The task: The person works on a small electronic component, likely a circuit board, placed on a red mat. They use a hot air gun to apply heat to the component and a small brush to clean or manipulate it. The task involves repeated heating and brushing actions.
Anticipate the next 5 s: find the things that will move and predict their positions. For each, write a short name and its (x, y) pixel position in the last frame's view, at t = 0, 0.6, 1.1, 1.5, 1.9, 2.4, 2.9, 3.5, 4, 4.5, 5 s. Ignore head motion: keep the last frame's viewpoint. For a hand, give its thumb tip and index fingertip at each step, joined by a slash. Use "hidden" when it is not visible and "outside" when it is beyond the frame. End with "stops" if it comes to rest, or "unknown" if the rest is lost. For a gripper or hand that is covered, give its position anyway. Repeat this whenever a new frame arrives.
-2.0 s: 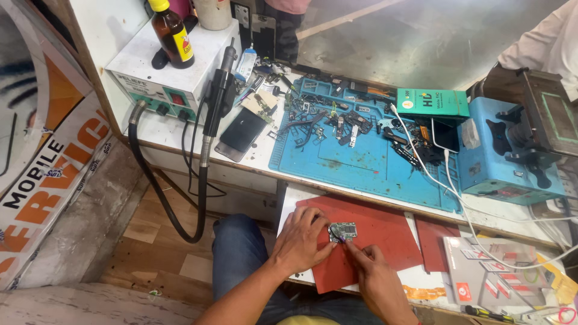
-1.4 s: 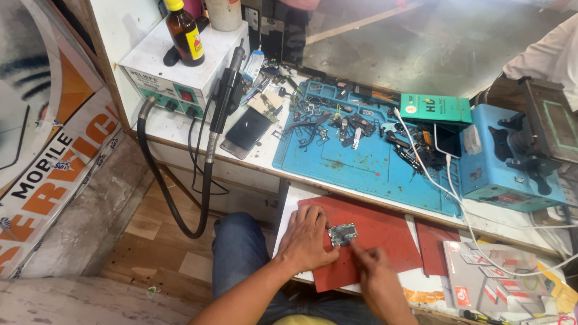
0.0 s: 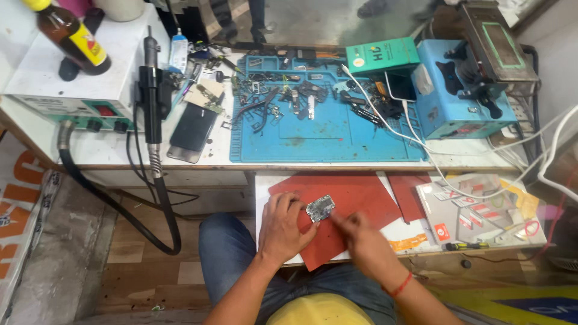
purple toothbrush: (332, 217) (324, 221) (334, 212) (321, 215) (324, 223) (331, 220) (333, 213) (328, 220) (326, 223) (324, 219) (329, 221)
right hand: (348, 238)/(332, 214) (348, 242)/(330, 215) (352, 234)/(333, 210) (344, 235)/(325, 216) (340, 237)/(318, 209) (346, 239)/(333, 216) (351, 238)/(336, 211) (345, 243)/(330, 219) (346, 240)/(325, 217) (346, 243)/(329, 220) (348, 242)/(331, 215)

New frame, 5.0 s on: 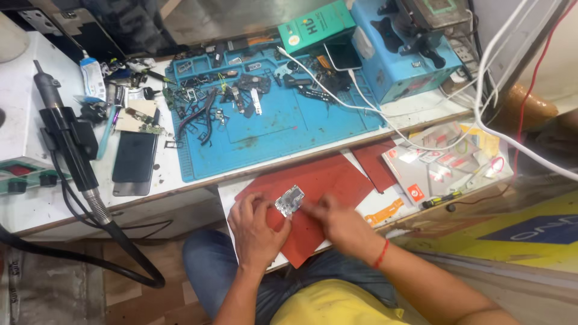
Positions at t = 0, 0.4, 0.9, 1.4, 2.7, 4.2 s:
purple toothbrush: (302, 206) (296, 210) (293, 202) (290, 206) (293, 199) (284, 197)
small circuit board: (290, 200) (290, 202) (290, 193) (288, 196) (280, 197) (278, 191)
left hand: (288, 219)/(271, 203) (288, 220)/(272, 203) (289, 210)/(270, 191) (286, 212)/(268, 192) (282, 217)/(262, 202) (275, 207)/(258, 190)
right hand: (326, 221)/(303, 199) (319, 221)/(297, 203) (325, 219)/(300, 196) (316, 219)/(290, 202) (319, 215)/(298, 199) (305, 204)/(284, 189)

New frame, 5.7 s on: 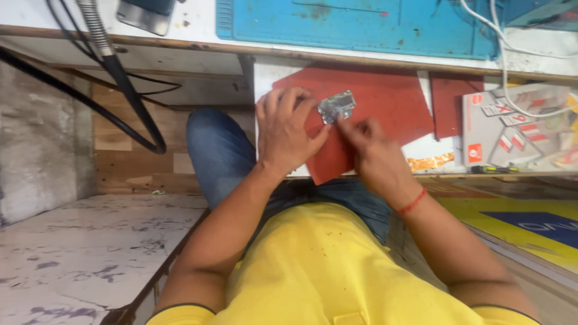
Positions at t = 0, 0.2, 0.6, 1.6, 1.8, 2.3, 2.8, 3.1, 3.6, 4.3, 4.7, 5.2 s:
purple toothbrush: (340, 118) (349, 108) (352, 111) (347, 125) (342, 125) (353, 127) (350, 103) (345, 117) (333, 126) (340, 121) (328, 128) (352, 127)
small circuit board: (336, 107) (333, 115) (334, 122) (334, 124) (336, 118) (339, 117) (332, 110) (335, 107) (333, 112) (334, 115) (333, 111) (333, 123)
left hand: (327, 131)/(316, 105) (326, 134)/(317, 111) (326, 145)/(314, 118) (328, 142)/(314, 116) (327, 140)/(314, 119) (333, 137)/(317, 110) (327, 133)/(314, 108) (326, 132)/(315, 107) (324, 132)/(312, 104) (324, 133)/(313, 101) (323, 134)/(314, 104) (332, 138)/(329, 108)
right hand: (367, 145)/(345, 113) (368, 148)/(349, 117) (368, 155)/(350, 124) (362, 151)/(351, 126) (366, 147)/(350, 118) (368, 148)/(350, 118) (369, 140)/(353, 109) (367, 153)/(346, 122) (359, 148)/(336, 121) (358, 146)/(339, 115) (355, 157)/(336, 129) (369, 158)/(356, 125)

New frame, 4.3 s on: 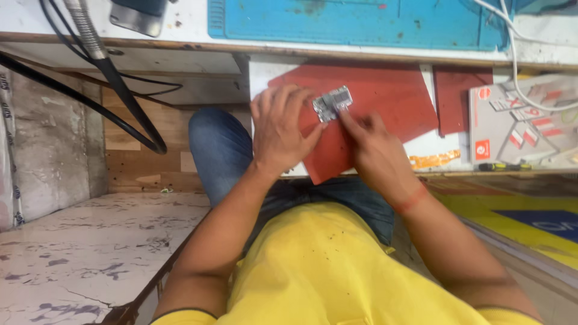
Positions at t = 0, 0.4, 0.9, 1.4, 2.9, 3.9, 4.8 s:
purple toothbrush: (340, 109) (326, 117) (352, 116) (349, 127) (396, 130) (361, 97) (354, 99)
small circuit board: (332, 103) (331, 98) (332, 112) (330, 118) (338, 121) (335, 108) (335, 111)
left hand: (322, 123)/(310, 88) (321, 124)/(310, 92) (331, 129)/(327, 96) (330, 135)/(322, 105) (329, 139)/(326, 109) (330, 128)/(317, 100) (326, 130)/(316, 101)
right hand: (359, 137)/(338, 103) (356, 148)/(335, 118) (371, 149)/(357, 113) (361, 152)/(359, 126) (407, 135)/(392, 112) (376, 140)/(357, 109) (370, 140)/(351, 112)

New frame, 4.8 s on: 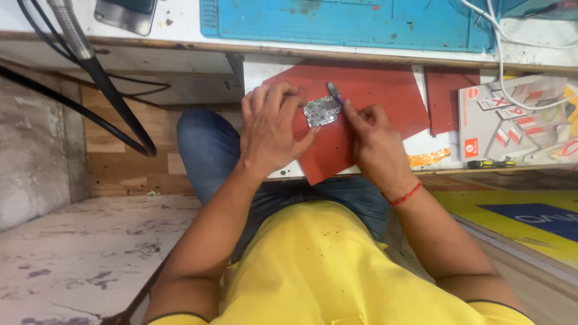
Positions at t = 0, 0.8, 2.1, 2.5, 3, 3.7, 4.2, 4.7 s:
purple toothbrush: (341, 100) (343, 119) (329, 132) (344, 119) (335, 121) (334, 130) (331, 121) (331, 118)
small circuit board: (322, 111) (326, 111) (326, 111) (329, 106) (329, 107) (326, 116) (328, 112) (331, 101)
right hand: (359, 140)/(339, 112) (362, 140)/(341, 108) (354, 154)/(331, 123) (361, 142)/(343, 110) (361, 151)/(343, 113) (356, 152)/(335, 115) (357, 148)/(341, 114) (359, 147)/(342, 115)

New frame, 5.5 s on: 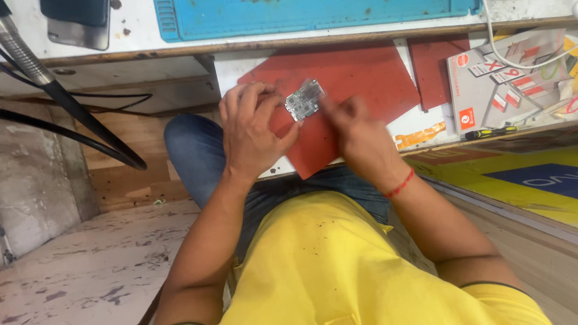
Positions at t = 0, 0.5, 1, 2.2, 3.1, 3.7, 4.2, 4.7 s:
purple toothbrush: (322, 97) (316, 109) (317, 98) (300, 124) (306, 125) (303, 110) (320, 102) (316, 98)
right hand: (344, 138)/(320, 111) (342, 137)/(319, 108) (339, 131)/(319, 100) (339, 137)/(309, 111) (338, 139)/(311, 107) (336, 145)/(312, 114) (344, 135)/(318, 107) (337, 143)/(313, 116)

